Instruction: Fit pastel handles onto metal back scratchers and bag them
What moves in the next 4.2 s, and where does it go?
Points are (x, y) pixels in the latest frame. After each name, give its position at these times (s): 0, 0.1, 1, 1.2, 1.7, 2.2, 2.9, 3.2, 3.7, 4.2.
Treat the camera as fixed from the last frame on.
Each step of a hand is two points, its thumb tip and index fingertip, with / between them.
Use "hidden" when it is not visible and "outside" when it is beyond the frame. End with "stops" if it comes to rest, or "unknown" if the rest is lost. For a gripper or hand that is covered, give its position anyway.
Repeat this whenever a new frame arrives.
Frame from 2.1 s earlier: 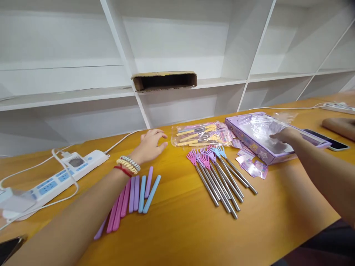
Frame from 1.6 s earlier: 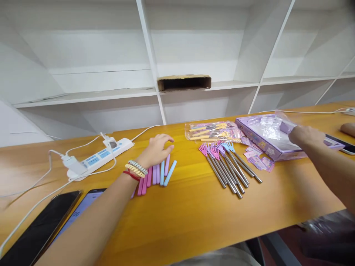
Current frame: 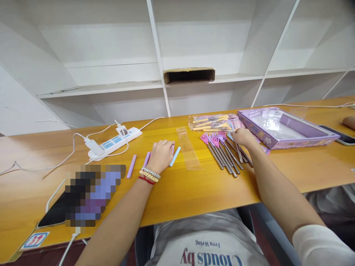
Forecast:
metal back scratcher with blue claw: (238, 148) (239, 142) (218, 138) (218, 138) (218, 139) (203, 141) (195, 144) (194, 145) (188, 139) (190, 132)
left hand: (173, 148)/(175, 147) (174, 148)/(175, 148) (178, 150)/(177, 150) (192, 164)/(190, 158) (198, 175)/(198, 163) (190, 155)/(191, 151) (182, 149)/(181, 147) (182, 150)/(180, 149) (162, 139)/(158, 149) (132, 137)/(133, 144)
right hand: (230, 133)/(234, 137) (234, 127)/(233, 132) (212, 133)/(212, 137) (212, 133)/(215, 138) (214, 128)/(213, 135) (209, 134)/(206, 137) (204, 140)/(206, 142) (203, 140)/(205, 144) (215, 130)/(218, 135) (246, 120)/(248, 122)

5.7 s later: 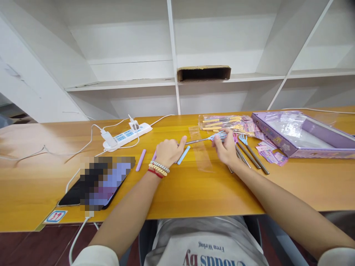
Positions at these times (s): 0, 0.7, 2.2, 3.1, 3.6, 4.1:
metal back scratcher with blue claw: (200, 140) (201, 145) (202, 142) (199, 130) (204, 142) (218, 136)
light blue handle: (184, 154) (184, 154) (184, 154) (184, 154) (187, 151) (190, 148)
left hand: (186, 138)/(177, 151) (193, 148)/(191, 150) (193, 145)/(191, 144) unknown
right hand: (213, 139)/(216, 132) (210, 140)/(210, 140) (211, 140)/(209, 135) (286, 119)/(288, 123) (213, 139)/(212, 137) (214, 136)/(214, 140)

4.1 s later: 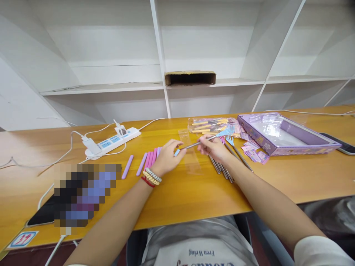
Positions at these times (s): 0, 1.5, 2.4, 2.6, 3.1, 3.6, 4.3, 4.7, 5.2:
metal back scratcher with blue claw: (205, 140) (208, 145) (193, 142) (193, 145) (195, 149) (196, 150) (194, 154) (190, 154) (189, 155)
light blue handle: (176, 153) (181, 156) (169, 149) (169, 151) (173, 154) (182, 156) (181, 157) (176, 156) (177, 158)
left hand: (185, 151)/(185, 148) (186, 156)/(188, 152) (173, 151)/(173, 152) (173, 153)/(172, 156) (179, 156)/(178, 157) (184, 157)/(184, 154) (184, 158)/(184, 159) (179, 158)/(178, 159) (180, 159)/(177, 161)
right hand: (201, 140)/(201, 143) (204, 143)/(199, 145) (211, 135)/(211, 141) (212, 139)/(209, 138) (208, 146)/(209, 146) (200, 148)/(203, 148) (199, 154)/(199, 153) (196, 156)/(194, 155) (195, 156)/(194, 157)

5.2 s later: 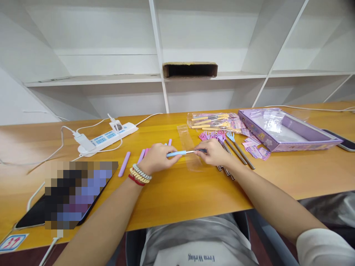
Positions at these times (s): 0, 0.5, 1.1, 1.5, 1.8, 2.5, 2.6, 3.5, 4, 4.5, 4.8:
metal back scratcher with blue claw: (189, 151) (193, 136) (210, 133) (218, 130) (215, 138) (207, 149) (204, 149) (203, 141) (202, 145) stops
light blue handle: (176, 154) (179, 140) (198, 143) (207, 142) (219, 154) (222, 163) (218, 163) (212, 159) hidden hidden hidden
clear plastic bag: (189, 148) (189, 148) (189, 148) (189, 148) (189, 148) (189, 148) (185, 143) (180, 119) (162, 128) (154, 140) (158, 142)
left hand: (180, 155)/(176, 157) (173, 143)/(172, 145) (177, 146)/(176, 144) (151, 144)/(150, 145) (161, 144)/(159, 142) (193, 160)/(193, 161) (194, 160)/(193, 161) (196, 157)/(193, 143) (187, 146)/(186, 145) (179, 140)/(181, 142) (181, 142)/(184, 143)
right hand: (196, 153)/(194, 154) (204, 137)/(207, 128) (208, 128)/(203, 138) (216, 124)/(213, 135) (209, 130)/(213, 141) (197, 153)/(202, 158) (196, 155)/(201, 158) (196, 151)/(204, 149) (195, 148)/(193, 149) (197, 150)/(204, 157) (197, 150)/(205, 156)

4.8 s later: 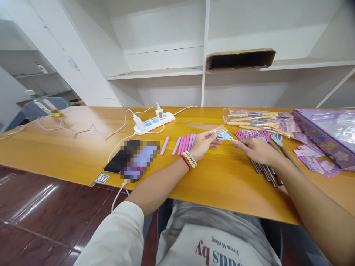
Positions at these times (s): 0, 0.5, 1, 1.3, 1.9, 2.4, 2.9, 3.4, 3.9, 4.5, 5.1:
metal back scratcher with blue claw: (239, 143) (235, 142) (238, 144) (238, 144) (238, 146) (233, 146) (215, 130) (212, 130) (209, 127) (212, 125) (210, 123)
light blue handle: hidden hidden hidden hidden hidden hidden (227, 137) (220, 140) (217, 136) (217, 134) (214, 133)
clear plastic bag: (202, 128) (198, 128) (213, 133) (216, 134) (219, 136) (215, 136) (200, 122) (203, 121) (205, 123) (211, 123) (209, 121)
left hand: (219, 133)/(220, 136) (218, 132)/(218, 133) (231, 146)/(232, 144) (230, 145)/(230, 144) (216, 129)/(215, 128) (224, 134)/(222, 132) (203, 120)/(201, 121) (220, 132)/(217, 133) (220, 132)/(219, 134) (226, 138)/(223, 139) (224, 138)/(221, 139)
right hand: (234, 144)/(241, 152) (232, 141)/(234, 150) (231, 141)/(230, 138) (230, 143)/(234, 148) (231, 145)/(230, 130) (226, 145)/(228, 128) (234, 147)/(235, 141) (224, 152)/(225, 144) (226, 147)/(230, 140) (225, 150)/(230, 135) (226, 150)/(226, 149)

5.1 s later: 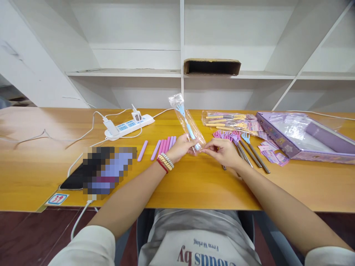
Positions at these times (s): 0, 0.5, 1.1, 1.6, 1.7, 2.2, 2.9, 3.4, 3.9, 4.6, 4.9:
metal back scratcher with blue claw: (188, 126) (195, 126) (198, 131) (205, 134) (204, 133) (205, 134) (206, 136) (206, 136) (205, 139) (205, 150) (204, 150)
light blue handle: (192, 136) (199, 138) (200, 144) (203, 146) (203, 146) (204, 147) (205, 148) (205, 149) (205, 150) (206, 160) (205, 159)
clear plastic bag: (187, 124) (193, 121) (198, 126) (206, 127) (205, 126) (205, 129) (205, 131) (205, 132) (205, 133) (205, 147) (204, 147)
left hand: (201, 140)/(199, 141) (208, 151)/(206, 146) (207, 153)/(206, 144) (208, 156)/(203, 149) (208, 156)/(202, 149) (209, 156)/(203, 150) (206, 156)/(203, 152) (203, 157)/(202, 153) (202, 157)/(203, 153) (204, 161)/(212, 151) (203, 160)/(209, 156)
right hand: (204, 152)/(204, 151) (205, 148)/(209, 150) (204, 151)/(204, 150) (207, 155)/(207, 158) (208, 154)/(209, 157) (209, 153)/(210, 158) (211, 155)/(212, 160) (211, 157)/(210, 161) (206, 154)/(211, 159) (206, 161)/(217, 164) (207, 159)/(214, 158)

